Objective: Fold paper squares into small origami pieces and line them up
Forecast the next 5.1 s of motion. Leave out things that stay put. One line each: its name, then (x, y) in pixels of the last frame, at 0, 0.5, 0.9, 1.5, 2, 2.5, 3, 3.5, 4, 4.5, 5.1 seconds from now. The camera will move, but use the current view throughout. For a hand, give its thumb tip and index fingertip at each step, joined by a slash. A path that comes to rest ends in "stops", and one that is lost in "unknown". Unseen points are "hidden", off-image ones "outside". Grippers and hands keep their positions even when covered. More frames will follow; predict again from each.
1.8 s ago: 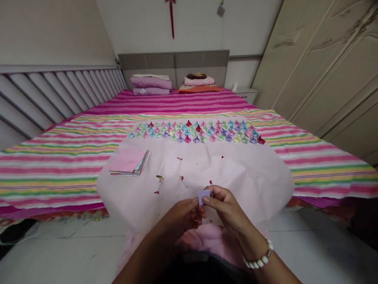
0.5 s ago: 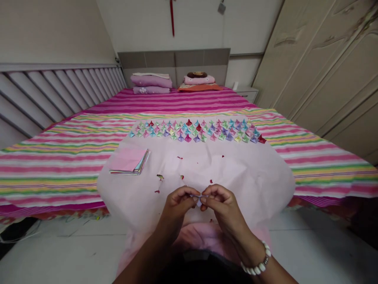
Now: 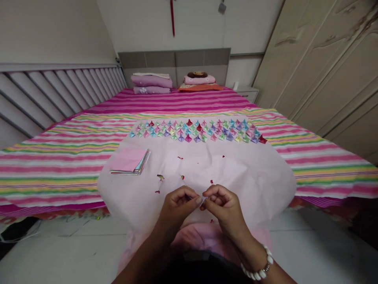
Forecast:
small lavender origami piece: (202, 200) (197, 199) (196, 198) (201, 196) (199, 192) (197, 178) (191, 152) (193, 146) (192, 146) (191, 147) (190, 149)
left hand: (200, 198)/(198, 203) (200, 199)/(196, 196) (200, 200)/(197, 197) (196, 194)/(199, 199) (197, 186)/(196, 195) (197, 173)/(191, 182) (190, 148)/(189, 155) (189, 143)/(189, 141) (190, 147)/(189, 147) (190, 148)/(190, 147) (189, 150)/(192, 150)
right hand: (201, 199)/(205, 196) (204, 201)/(202, 196) (200, 201)/(201, 199) (200, 196)/(202, 199) (202, 186)/(205, 193) (197, 171)/(199, 178) (192, 148)/(197, 153) (194, 143)/(197, 147) (196, 142)/(196, 150) (193, 146)/(191, 146) (193, 148)/(190, 149)

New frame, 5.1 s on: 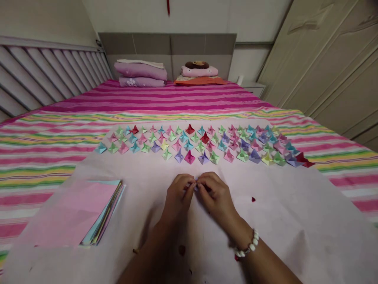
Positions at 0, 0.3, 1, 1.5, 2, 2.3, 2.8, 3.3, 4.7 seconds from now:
right hand: (201, 184)/(195, 186) (201, 186)/(197, 189) (202, 184)/(199, 187) (202, 183)/(199, 179) (204, 181)/(200, 185) (204, 181)/(199, 184) (201, 184)/(196, 189) (202, 185)/(197, 189) (208, 188)/(200, 188)

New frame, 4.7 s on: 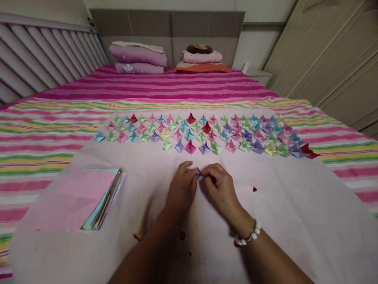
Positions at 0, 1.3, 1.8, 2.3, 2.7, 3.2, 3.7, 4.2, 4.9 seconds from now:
small lavender origami piece: (199, 173) (196, 175) (196, 175) (195, 175) (195, 176) (195, 175) (196, 176) (194, 171) (168, 148)
left hand: (193, 177)/(201, 174) (190, 176)/(197, 175) (190, 176)/(197, 175) (190, 175)/(196, 174) (190, 175)/(196, 174) (190, 176)/(196, 174) (189, 177)/(196, 171) (185, 170)/(185, 156) (156, 166)/(148, 153)
right hand: (209, 178)/(200, 177) (204, 181)/(197, 181) (203, 183)/(195, 180) (204, 180)/(199, 181) (203, 181)/(196, 182) (203, 183)/(199, 181) (206, 183)/(199, 183) (202, 179)/(197, 179) (168, 150)/(165, 153)

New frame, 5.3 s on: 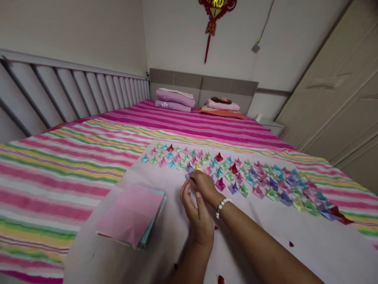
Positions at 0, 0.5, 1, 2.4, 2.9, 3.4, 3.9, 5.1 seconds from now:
pink paper square: (130, 215) (130, 215) (130, 215) (130, 215) (130, 215) (140, 208) (136, 208) outside
left hand: (196, 193)/(189, 183) (195, 193)/(189, 183) (188, 177)/(185, 171) (190, 178)/(189, 182) (188, 174)/(184, 179) (146, 245)/(143, 208) (138, 236)/(140, 213) outside
right hand: (192, 178)/(191, 184) (237, 223)/(230, 218) (278, 261)/(273, 250) (276, 255)/(272, 250) (275, 256)/(270, 249) (271, 252)/(267, 244) (271, 255)/(266, 245) outside

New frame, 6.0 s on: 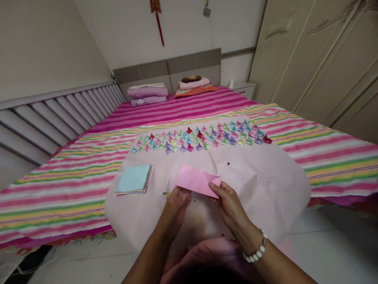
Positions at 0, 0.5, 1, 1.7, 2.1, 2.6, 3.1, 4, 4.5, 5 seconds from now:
pink paper square: (198, 181) (183, 189) (185, 190) (200, 196) (204, 202) (205, 204) (205, 203) (202, 207) (203, 202) (202, 202)
left hand: (189, 191)/(189, 179) (188, 189)/(187, 181) (192, 195)/(199, 193) (196, 198)/(195, 205) (200, 202)/(195, 201) (201, 204)/(200, 201) (199, 206)/(199, 195) (197, 199)/(194, 205) (196, 198)/(192, 207) (199, 203)/(200, 205)
right hand: (210, 182)/(209, 183) (211, 198)/(203, 189) (202, 204)/(200, 205) (201, 199)/(205, 205) (206, 189)/(201, 190) (206, 195)/(206, 191) (207, 192)/(207, 178) (205, 198)/(205, 182) (213, 182)/(210, 175) (199, 204)/(205, 207)

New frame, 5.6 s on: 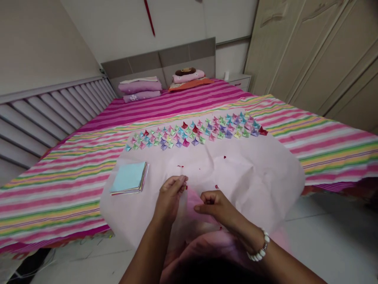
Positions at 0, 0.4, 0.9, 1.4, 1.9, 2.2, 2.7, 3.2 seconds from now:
pink paper square: (196, 204) (202, 193) (204, 202) (205, 206) (204, 204) (205, 200) (203, 196) (201, 200)
left hand: (184, 176)/(184, 180) (196, 196)/(195, 205) (198, 199)/(199, 207) (200, 202)/(198, 212) (200, 200)/(204, 206) (199, 199)/(197, 208) (205, 195)/(203, 189) (196, 198)/(202, 191)
right hand: (193, 208)/(205, 211) (199, 193)/(205, 198) (207, 182)/(208, 195) (207, 180)/(210, 194) (205, 184)/(209, 194) (203, 194)/(204, 194) (202, 194)/(197, 194) (205, 195)/(196, 192)

